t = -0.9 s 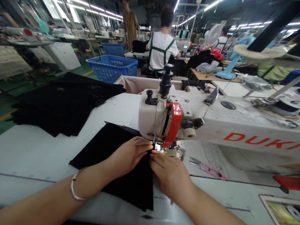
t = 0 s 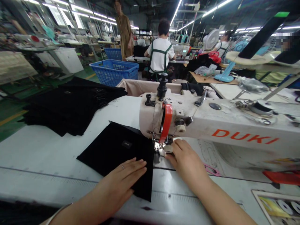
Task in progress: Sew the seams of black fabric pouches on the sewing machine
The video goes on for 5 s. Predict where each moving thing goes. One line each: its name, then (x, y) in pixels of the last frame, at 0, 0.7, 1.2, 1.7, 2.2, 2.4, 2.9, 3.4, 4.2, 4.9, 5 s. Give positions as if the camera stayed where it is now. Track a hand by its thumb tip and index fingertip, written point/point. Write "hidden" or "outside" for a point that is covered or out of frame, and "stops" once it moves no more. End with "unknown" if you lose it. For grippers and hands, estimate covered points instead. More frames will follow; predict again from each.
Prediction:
black fabric pouch with small label: (120, 155) (121, 155) (121, 156) (122, 157) (121, 156) (120, 155) (125, 142) (125, 143) (125, 136) (129, 121) (128, 120)
left hand: (127, 183)/(148, 172) (130, 171)/(143, 160) (139, 189)/(154, 178) (139, 198)/(151, 197) (149, 171)/(157, 159) (151, 168)/(157, 156) (146, 177)/(152, 176) (143, 175)/(151, 176) (144, 169)/(152, 169) (147, 141)/(156, 143) (148, 141)/(156, 142)
right hand: (170, 153)/(167, 151) (152, 204)/(147, 200) (152, 202)/(147, 204) (155, 208)/(152, 212) (153, 204)/(149, 202) (154, 199)/(149, 198) (157, 185)/(151, 181) (160, 181)/(155, 182) (156, 174)/(149, 171) (159, 156)/(155, 150) (159, 156)/(154, 150)

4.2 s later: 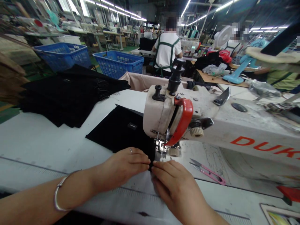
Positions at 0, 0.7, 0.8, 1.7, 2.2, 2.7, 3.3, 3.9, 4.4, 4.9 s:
black fabric pouch with small label: (125, 133) (130, 116) (130, 115) (116, 126) (124, 188) (120, 188) (119, 181) (116, 183) (117, 174) (117, 183)
left hand: (143, 169)/(151, 170) (148, 140)/(157, 142) (149, 139)/(157, 142) (148, 138)/(154, 140) (145, 154)/(151, 145) (144, 153)/(154, 151) (138, 163)/(151, 162) (145, 160)/(155, 157) (97, 159)/(102, 158) unknown
right hand: (156, 177)/(148, 173) (160, 157)/(155, 149) (160, 157)/(155, 150) (158, 158)/(154, 150) (158, 160)/(152, 153) (157, 162)/(151, 159) (150, 182)/(147, 178) (155, 177)/(152, 177) (144, 166)/(148, 154) outside

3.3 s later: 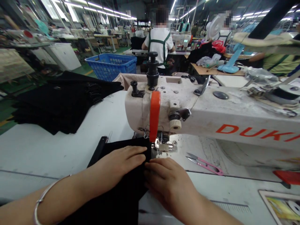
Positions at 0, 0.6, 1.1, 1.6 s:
black fabric pouch with small label: (115, 181) (112, 184) (113, 175) (112, 184)
left hand: (134, 162)/(148, 160) (141, 158)/(151, 154) (92, 162)/(98, 161) unknown
right hand: (146, 179)/(143, 176) (152, 174)/(148, 175) (140, 165)/(144, 153) outside

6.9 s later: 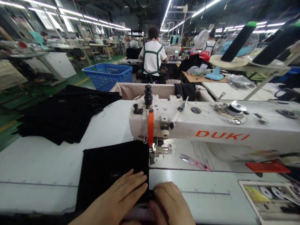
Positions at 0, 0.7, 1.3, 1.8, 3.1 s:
black fabric pouch with small label: (114, 174) (115, 175) (122, 148) (123, 138) (123, 138)
left hand: (138, 209)/(149, 181) (138, 206)/(148, 190) (142, 173)/(150, 165) (144, 159)/(149, 154) (146, 155)/(149, 157)
right hand: (154, 199)/(152, 201) (154, 197)/(144, 188) (160, 173)/(145, 165) (161, 160)/(152, 154) (154, 160)/(150, 161)

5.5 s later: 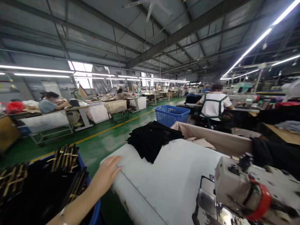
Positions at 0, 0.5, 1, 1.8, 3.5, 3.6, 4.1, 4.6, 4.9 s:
black fabric pouch with small label: (148, 137) (150, 138) (176, 210) outside (177, 203) (176, 205) (176, 205) stops
left hand: (122, 168)/(124, 159) (153, 136)/(153, 132) outside/(194, 207) outside (223, 203)/(221, 193) (218, 211)/(220, 205) (210, 217)/(221, 218) (213, 217)/(224, 222) outside/(224, 222)

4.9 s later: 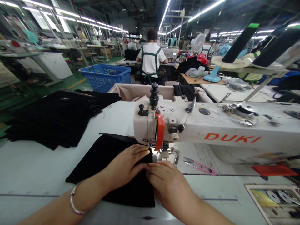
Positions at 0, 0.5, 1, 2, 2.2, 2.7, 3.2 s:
left hand: (146, 169)/(151, 155) (132, 195)/(149, 181) (136, 188)/(145, 176) (136, 189)/(145, 176) (134, 187)/(144, 176) (139, 200)/(153, 187) (138, 213)/(152, 209)
right hand: (157, 184)/(144, 182) (161, 160)/(161, 161) (150, 216)/(153, 202) (153, 206)/(150, 208) (155, 216)/(148, 214) (152, 215)/(149, 218) (157, 224)/(149, 224)

